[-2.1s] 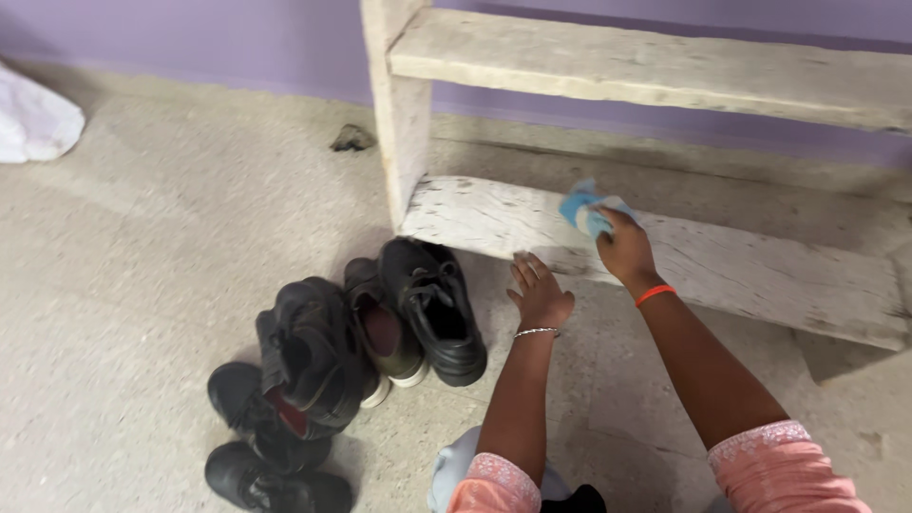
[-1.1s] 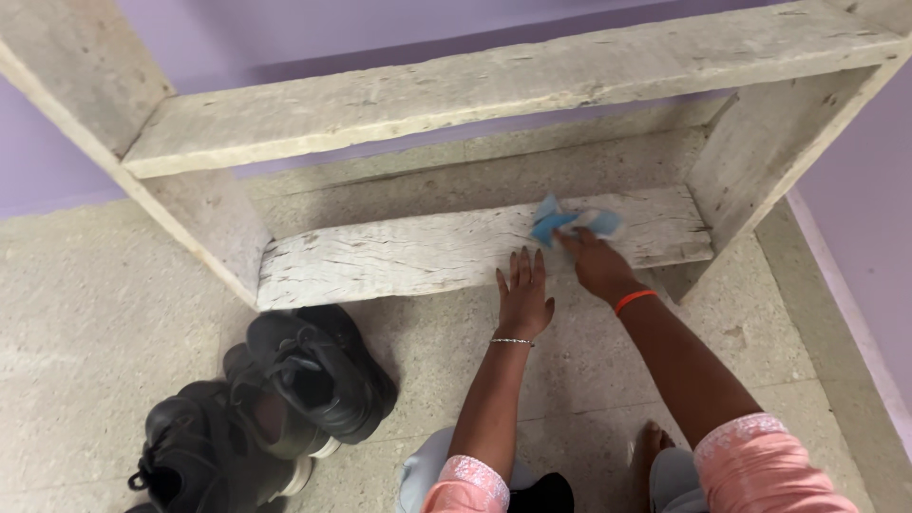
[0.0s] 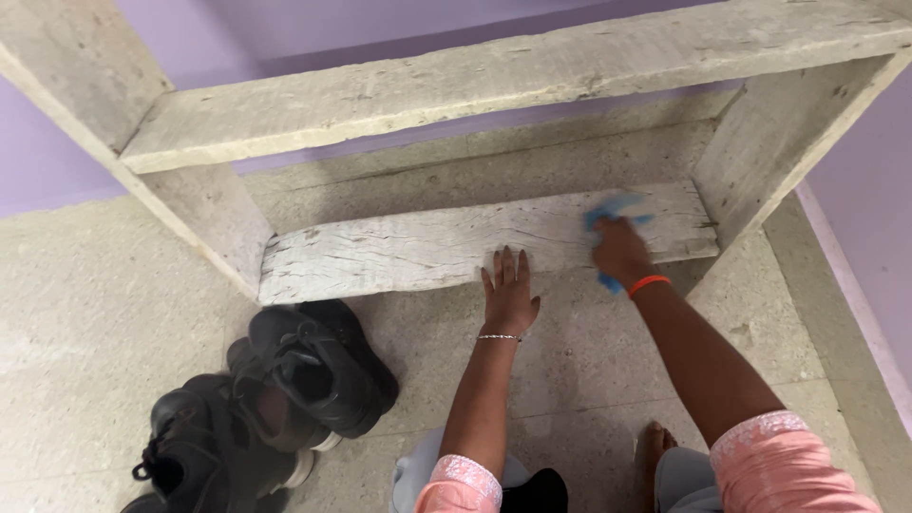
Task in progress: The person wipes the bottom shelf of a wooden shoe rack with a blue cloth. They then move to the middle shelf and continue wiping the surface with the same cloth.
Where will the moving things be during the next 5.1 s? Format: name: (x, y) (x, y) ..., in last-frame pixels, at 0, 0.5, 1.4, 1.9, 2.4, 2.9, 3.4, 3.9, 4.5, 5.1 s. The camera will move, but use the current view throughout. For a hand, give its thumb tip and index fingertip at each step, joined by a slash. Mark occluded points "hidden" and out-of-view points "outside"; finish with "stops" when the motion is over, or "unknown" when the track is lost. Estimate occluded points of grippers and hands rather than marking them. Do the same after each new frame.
blue and white cloth: (611, 221) (556, 229) (603, 194) (494, 237) (492, 233) (461, 226) (398, 236) (416, 223) (345, 222) (325, 198)
left hand: (538, 300)/(520, 252) (510, 301)/(484, 252) (492, 305)/(452, 262) (489, 308)/(448, 264) (472, 309)/(427, 269) (447, 307)/(394, 277) (418, 301)/(357, 287) (398, 298)/(339, 287) (405, 293)/(348, 283) (408, 290)/(348, 280)
right hand: (604, 248)/(597, 225) (564, 244)/(574, 210) (614, 208)/(624, 196) (506, 257)/(502, 244) (498, 259)/(494, 245) (470, 242)/(468, 227) (413, 241)/(410, 227) (424, 249)/(420, 225) (362, 230)/(358, 213) (342, 210)/(340, 195)

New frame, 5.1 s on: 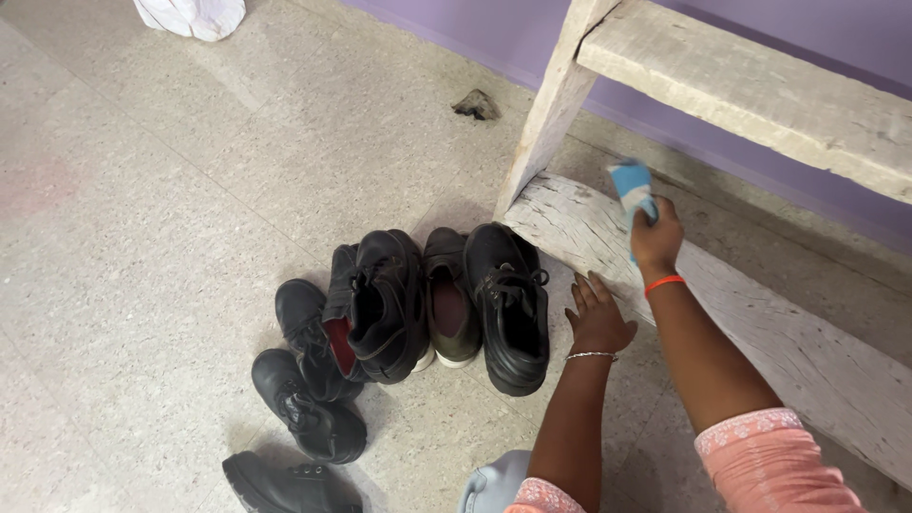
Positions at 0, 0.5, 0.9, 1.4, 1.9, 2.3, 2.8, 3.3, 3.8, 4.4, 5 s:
blue and white cloth: (633, 190) (565, 203) (573, 248) (682, 284) (811, 355) (816, 367) (802, 382) (855, 417) (872, 439) outside outside
left hand: (636, 327)/(587, 272) (636, 321)/(593, 274) (637, 326)/(593, 272) (682, 330)/(655, 276) (742, 399)/(737, 337) (728, 423)/(729, 356) (715, 441)/(742, 376) (738, 463)/(768, 396) (794, 503)/(820, 439) (783, 498)/(820, 443) (771, 496)/(819, 442)
right hand: (640, 211)/(648, 197) (567, 234)/(561, 215) (598, 244)/(590, 240) (695, 314)/(687, 300) (837, 391)/(846, 365) (835, 399)/(849, 378) (776, 439)/(759, 381) (829, 465)/(843, 426) (863, 501)/(845, 454) (887, 498)/(889, 447) outside

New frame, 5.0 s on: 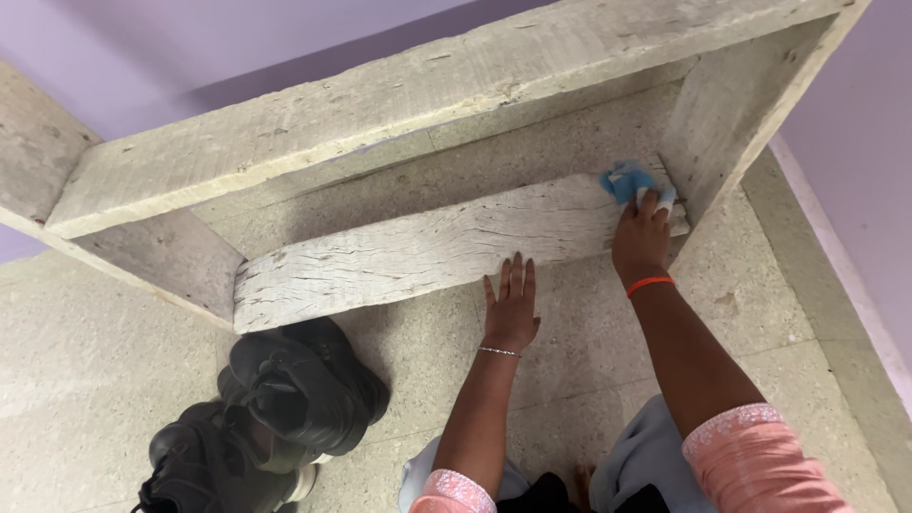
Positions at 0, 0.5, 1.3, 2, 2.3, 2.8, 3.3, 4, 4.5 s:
blue and white cloth: (637, 188) (596, 244) (551, 212) (467, 237) (469, 246) (490, 225) (406, 272) (389, 281) (397, 260)
left hand: (539, 320)/(528, 261) (536, 325)/(522, 269) (483, 318)/(447, 270) (469, 325)/(435, 277) (471, 324)/(432, 275) (452, 311)/(401, 273) (416, 285)/(391, 270) (391, 291)/(365, 263) (401, 295)/(378, 274)
right hand: (628, 221)/(637, 203) (593, 263)/(588, 245) (553, 261)/(551, 219) (503, 251)/(486, 220) (489, 277)/(469, 259) (501, 249)/(495, 228) (432, 291)/(424, 278) (415, 282)/(412, 249) (430, 335)/(420, 301)

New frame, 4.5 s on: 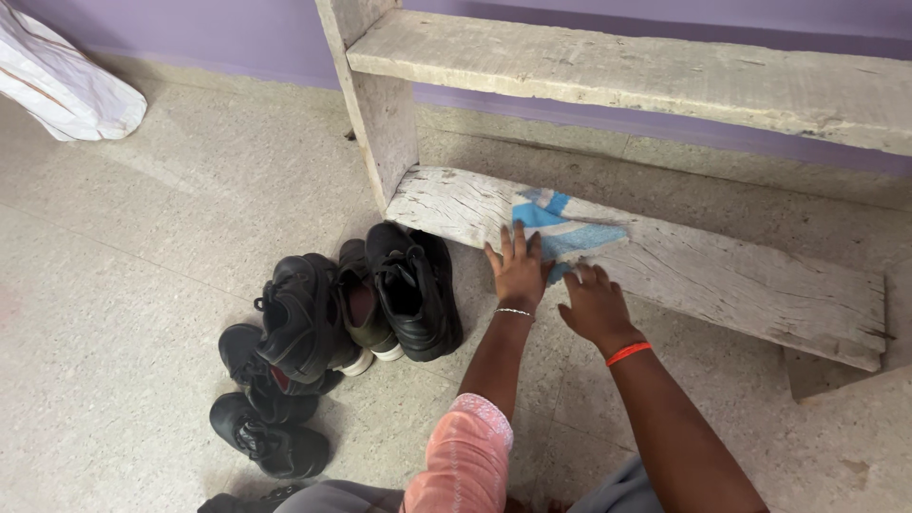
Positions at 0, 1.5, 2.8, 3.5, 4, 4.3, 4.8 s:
blue and white cloth: (561, 231) (416, 194) (889, 133) outside outside outside outside
left hand: (547, 263)/(537, 235) (416, 220)/(408, 214) (820, 198)/(855, 93) (669, 177)/(683, 75) (662, 177)/(693, 70) (667, 175)/(696, 62) (669, 178)/(698, 56)
right hand: (561, 311)/(567, 276) (538, 278)/(544, 256) (882, 155)/outside outside outside outside outside

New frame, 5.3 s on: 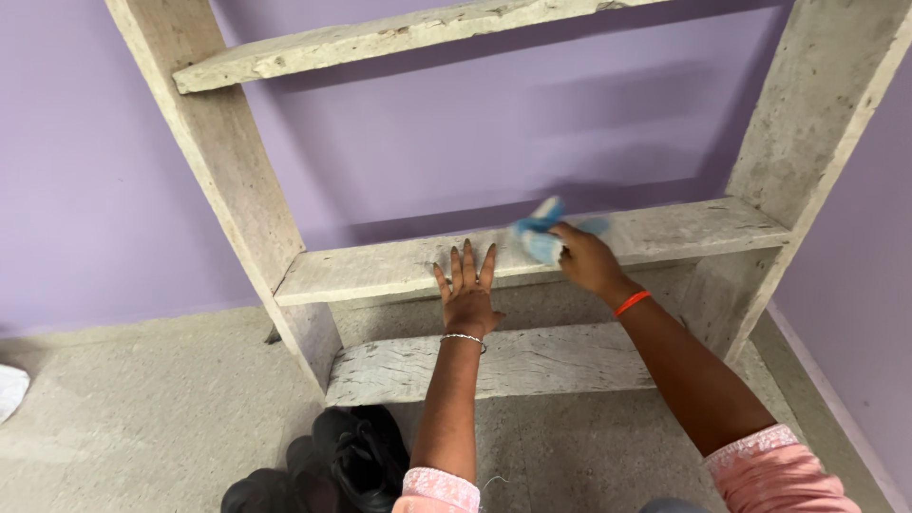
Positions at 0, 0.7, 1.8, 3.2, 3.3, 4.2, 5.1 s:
blue and white cloth: (547, 234) (561, 228) (440, 232) (389, 239) (395, 239) (331, 225) (401, 257)
left hand: (506, 319)/(490, 245) (543, 261)/(534, 212) (465, 242)/(461, 232) (384, 263)/(403, 246) (391, 262)/(409, 246) (310, 260)/(319, 236) (346, 256)/(331, 249)
right hand: (568, 252)/(553, 222) (572, 239)/(564, 219) (574, 229)/(581, 214) (564, 230)/(576, 220) stops

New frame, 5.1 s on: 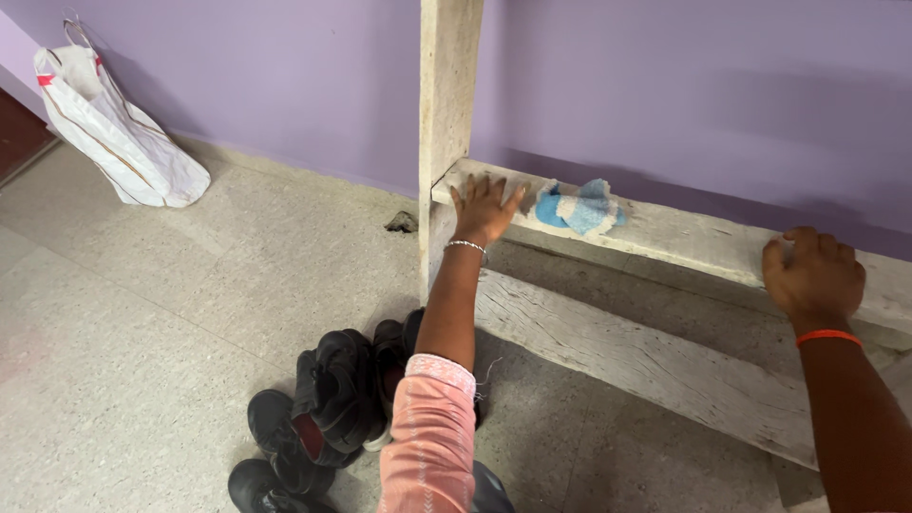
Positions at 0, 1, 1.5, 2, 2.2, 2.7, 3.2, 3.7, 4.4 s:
blue and white cloth: (574, 208) (567, 204) (511, 183) (663, 188) (625, 217) (676, 237) (730, 234) (809, 250) (907, 263)
left hand: (524, 187)/(505, 175) (518, 199)/(508, 172) (514, 204)/(504, 175) (519, 201)/(496, 167) (560, 193)/(533, 164) (649, 204)/(612, 175) (678, 240)/(635, 194) (677, 256)/(637, 198) (674, 255)/(635, 210)
right hand: (778, 246)/(795, 246) (561, 220)/(571, 195) (530, 210)/(522, 194) (680, 210)/(687, 195) (625, 241)/(627, 214) (709, 264)/(700, 246) (734, 261)/(738, 236) (851, 284)/(839, 265) outside

